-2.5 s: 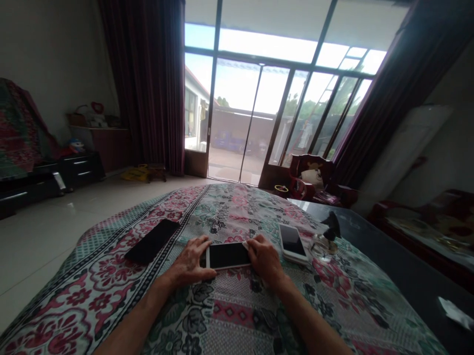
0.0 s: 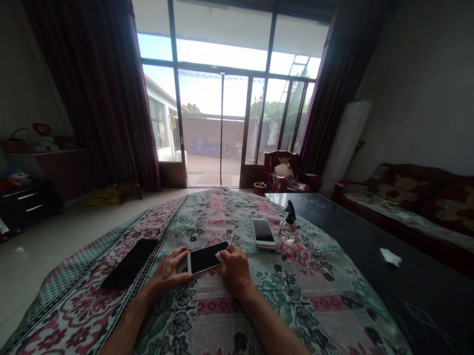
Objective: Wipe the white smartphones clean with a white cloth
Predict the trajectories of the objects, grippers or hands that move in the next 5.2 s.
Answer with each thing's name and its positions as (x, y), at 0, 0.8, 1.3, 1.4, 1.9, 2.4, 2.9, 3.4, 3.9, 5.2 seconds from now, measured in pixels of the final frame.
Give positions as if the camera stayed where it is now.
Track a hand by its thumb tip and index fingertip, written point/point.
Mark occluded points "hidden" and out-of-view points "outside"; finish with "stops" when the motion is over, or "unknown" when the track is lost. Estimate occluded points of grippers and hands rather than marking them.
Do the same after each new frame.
small white cloth: (220, 255) (196, 267) (196, 267) (196, 267) (196, 266) (190, 255) (194, 267) (205, 251) (199, 255) (232, 257)
right hand: (221, 256)/(219, 259) (198, 275)/(195, 272) (198, 259)/(195, 262) (196, 256)/(193, 258) (197, 271)/(194, 274) (192, 255)/(190, 256) (197, 272)/(194, 273) (209, 251)/(205, 252) (203, 256)/(200, 256) (237, 260)/(232, 260)

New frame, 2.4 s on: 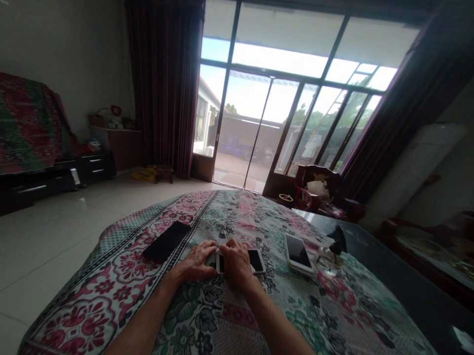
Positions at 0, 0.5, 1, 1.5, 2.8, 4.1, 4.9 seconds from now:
small white cloth: (219, 251) (223, 266) (235, 253) (228, 255) (262, 269) (250, 253) (238, 267)
right hand: (222, 253)/(219, 253) (225, 272)/(222, 272) (239, 254)/(234, 254) (232, 257)/(228, 256) (268, 274)/(261, 273) (253, 256)/(249, 254) (240, 271)/(237, 269)

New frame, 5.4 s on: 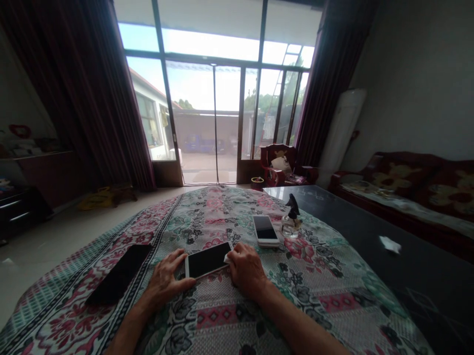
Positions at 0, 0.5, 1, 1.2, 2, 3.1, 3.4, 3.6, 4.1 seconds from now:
small white cloth: (227, 258) (207, 269) (233, 244) (220, 253) (222, 249) (211, 251) (209, 252) (198, 260) (211, 252)
right hand: (232, 261)/(230, 262) (211, 272)/(209, 271) (239, 246)/(234, 246) (226, 257)/(221, 255) (226, 250)/(224, 253) unknown

